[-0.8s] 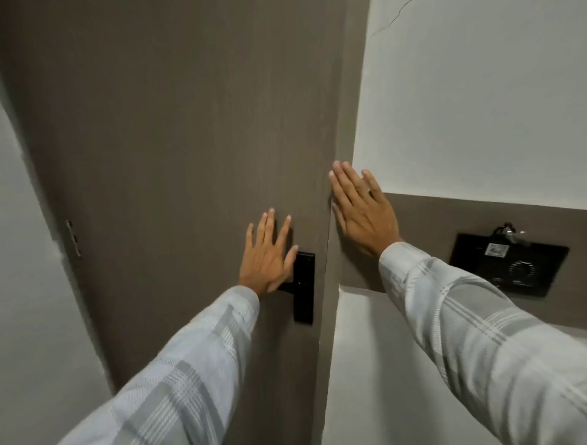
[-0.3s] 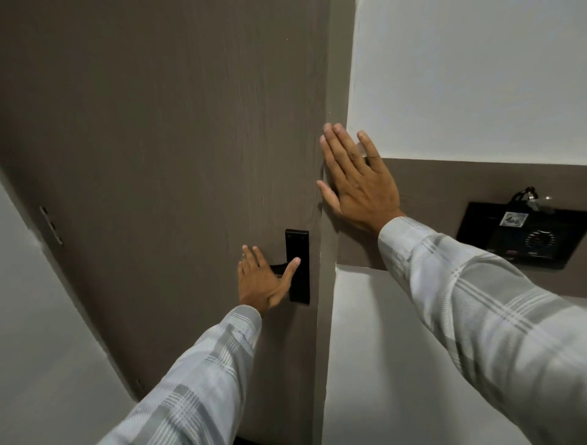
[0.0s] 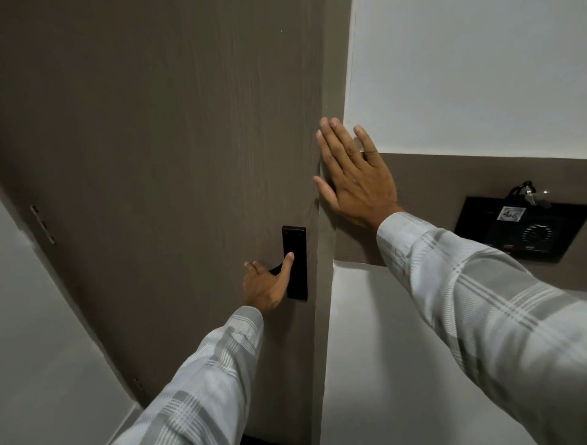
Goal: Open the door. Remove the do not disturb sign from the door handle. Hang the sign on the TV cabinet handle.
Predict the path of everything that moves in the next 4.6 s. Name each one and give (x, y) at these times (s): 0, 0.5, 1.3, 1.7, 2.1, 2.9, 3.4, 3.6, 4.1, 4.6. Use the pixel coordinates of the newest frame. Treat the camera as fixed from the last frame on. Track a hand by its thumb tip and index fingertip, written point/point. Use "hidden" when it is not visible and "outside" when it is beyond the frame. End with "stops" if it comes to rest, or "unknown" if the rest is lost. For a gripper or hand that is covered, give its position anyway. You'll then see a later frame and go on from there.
brown wooden door: (188, 193) (184, 186) (169, 185) (174, 205) (166, 233) (160, 299) (225, 356) stops
white do not disturb sign: hidden hidden (328, 304) (328, 304) (328, 304) (252, 351) (376, 376) outside outside outside
left hand: (291, 255)/(253, 261) (292, 251)/(271, 269) (282, 284)/(242, 275) (261, 310)/(222, 278) (226, 331)/(175, 292) (220, 364)/(128, 315) outside/(319, 412) (407, 429)/(417, 444) outside outside
right hand: (316, 172)/(322, 126) (322, 172)/(325, 126) (347, 214)/(349, 169) (349, 264)/(342, 219) (289, 361)/(290, 312) (247, 339)/(242, 344) (343, 389)/(353, 391) outside/(445, 444) outside outside

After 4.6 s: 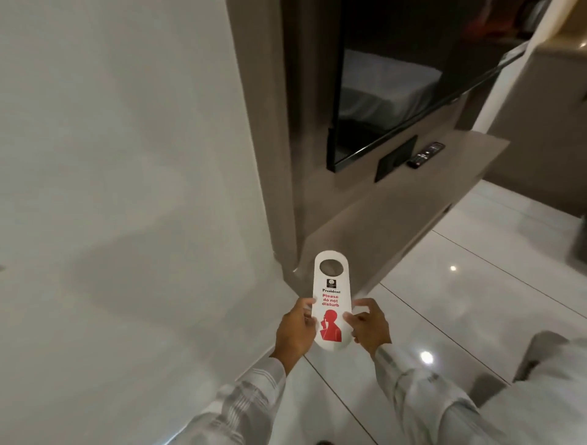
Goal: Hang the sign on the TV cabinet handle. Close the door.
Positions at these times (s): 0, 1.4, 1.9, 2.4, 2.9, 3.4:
white do not disturb sign: (332, 300) (257, 356) hidden hidden hidden hidden
left hand: (315, 319)/(315, 303) outside unknown
right hand: (346, 317)/(353, 311) outside unknown

